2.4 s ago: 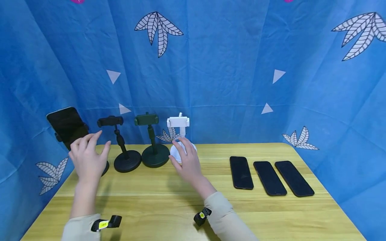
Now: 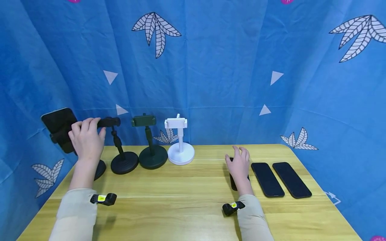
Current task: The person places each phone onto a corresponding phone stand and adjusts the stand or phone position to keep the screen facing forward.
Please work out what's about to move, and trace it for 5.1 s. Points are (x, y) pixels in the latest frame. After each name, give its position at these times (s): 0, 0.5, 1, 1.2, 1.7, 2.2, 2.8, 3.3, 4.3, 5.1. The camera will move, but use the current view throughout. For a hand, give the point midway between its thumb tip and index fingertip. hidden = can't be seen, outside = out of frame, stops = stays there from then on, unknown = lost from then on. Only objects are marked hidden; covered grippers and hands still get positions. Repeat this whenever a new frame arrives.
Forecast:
black smartphone: (239, 175) (239, 175) (239, 175) (239, 175) (238, 175) (238, 175) (237, 174) (237, 172) (234, 168) (232, 164)
right hand: (230, 150) (230, 156) (231, 158) (231, 159) (230, 159) (230, 158) (229, 157) (228, 155) (227, 151) (225, 148)

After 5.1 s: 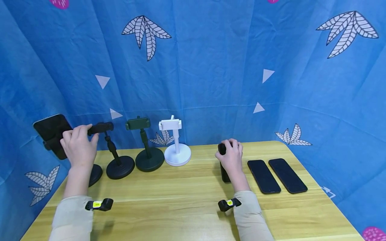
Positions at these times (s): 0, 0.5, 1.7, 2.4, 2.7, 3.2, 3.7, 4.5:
black smartphone: (227, 163) (226, 158) (217, 154) (210, 155) (206, 156) (200, 158) (192, 161) (178, 167)
right hand: (221, 147) (220, 143) (211, 140) (204, 142) (199, 144) (193, 146) (184, 151) (170, 161)

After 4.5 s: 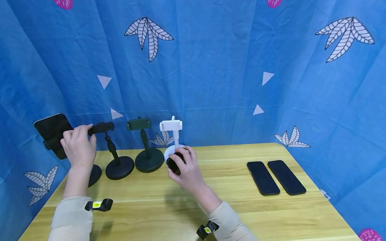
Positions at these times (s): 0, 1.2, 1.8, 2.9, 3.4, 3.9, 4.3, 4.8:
black smartphone: (179, 167) (166, 168) (162, 165) (147, 160) (142, 158) (137, 157) (133, 155) (129, 152)
right hand: (171, 161) (156, 161) (152, 157) (140, 152) (134, 151) (128, 149) (124, 147) (119, 143)

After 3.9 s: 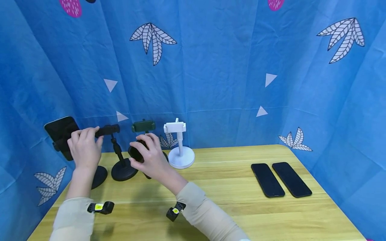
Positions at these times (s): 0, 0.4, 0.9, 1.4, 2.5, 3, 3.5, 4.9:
black smartphone: (141, 158) (138, 156) (134, 153) (130, 150) (118, 140) (115, 138) (113, 136) (105, 136)
right hand: (133, 150) (129, 148) (125, 144) (120, 141) (108, 133) (105, 129) (104, 127) (94, 125)

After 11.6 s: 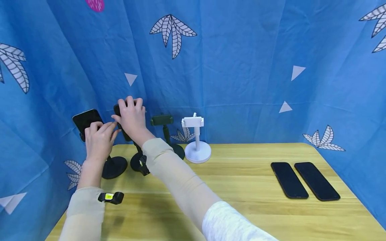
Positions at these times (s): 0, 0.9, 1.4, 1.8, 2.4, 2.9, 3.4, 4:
left hand: (120, 125) (118, 125) (118, 125) (119, 128) (121, 134) (125, 138) (130, 140) (133, 139)
right hand: (118, 108) (116, 110) (118, 111) (123, 115) (131, 120) (142, 123) (151, 126) (161, 138)

